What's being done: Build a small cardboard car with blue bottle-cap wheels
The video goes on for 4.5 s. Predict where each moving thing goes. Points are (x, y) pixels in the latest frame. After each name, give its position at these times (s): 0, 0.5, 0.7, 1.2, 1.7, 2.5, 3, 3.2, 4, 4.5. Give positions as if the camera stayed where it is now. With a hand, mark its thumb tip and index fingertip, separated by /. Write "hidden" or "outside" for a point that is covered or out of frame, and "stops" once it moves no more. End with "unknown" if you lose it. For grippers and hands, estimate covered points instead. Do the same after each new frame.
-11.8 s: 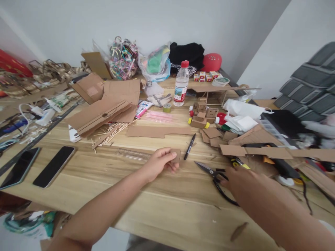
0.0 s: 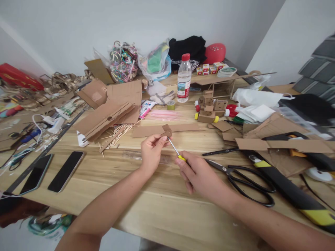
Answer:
yellow and black screwdriver: (182, 159) (182, 159) (182, 159) (182, 159) (181, 159) (179, 164) (178, 159) (177, 155) (178, 151) (179, 155)
right hand: (173, 159)/(177, 167) (174, 159)/(176, 167) (174, 159)/(175, 166) (174, 160)/(175, 167) (173, 159)/(176, 166) (168, 152)/(171, 160) (165, 152)/(171, 159) (167, 153)/(173, 159) stops

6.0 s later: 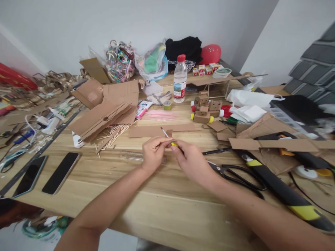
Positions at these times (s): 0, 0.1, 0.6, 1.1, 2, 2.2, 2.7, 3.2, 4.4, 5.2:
small folded cardboard piece: (169, 135) (171, 133) (168, 132) (165, 132) (176, 147) (176, 148) (178, 141) (176, 141) (160, 130) (160, 132)
yellow and black screwdriver: (175, 144) (176, 143) (175, 147) (173, 150) (192, 139) (192, 140) (196, 138) (194, 140) (176, 156) (174, 156)
left hand: (170, 138)/(172, 140) (171, 138)/(174, 139) (168, 134)/(169, 134) (165, 133)/(165, 134) (172, 140)/(170, 142) (173, 143)/(173, 140) (176, 149)/(175, 145) (178, 146)/(173, 148) (164, 134)/(162, 134) (164, 133)/(163, 135)
right hand: (168, 146)/(170, 151) (169, 145)/(171, 150) (167, 147)/(167, 151) (165, 150)/(169, 153) (177, 151)/(186, 142) (175, 153)/(187, 143) (176, 144)/(190, 141) (175, 142)/(188, 141) (172, 157)/(167, 162) (171, 158)/(168, 164)

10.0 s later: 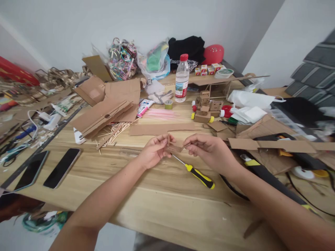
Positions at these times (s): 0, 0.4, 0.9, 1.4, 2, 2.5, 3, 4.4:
small folded cardboard piece: (175, 146) (177, 150) (177, 147) (179, 147) (174, 146) (168, 131) (169, 139) (175, 142)
yellow and black screwdriver: (193, 170) (193, 170) (193, 170) (193, 170) (193, 170) (193, 170) (196, 155) (187, 140)
left hand: (172, 141)/(171, 140) (176, 150)/(176, 140) (173, 148)/(175, 139) (174, 149)/(176, 141) (167, 146)/(168, 138) (161, 134)/(160, 128) (163, 138)/(166, 131) (181, 145)/(175, 150)
right hand: (183, 146)/(184, 149) (185, 146)/(181, 153) (187, 143)/(180, 150) (193, 142)/(183, 148) (183, 125)/(181, 127) (187, 156)/(188, 160) (195, 154)/(191, 159) (179, 140)/(179, 143)

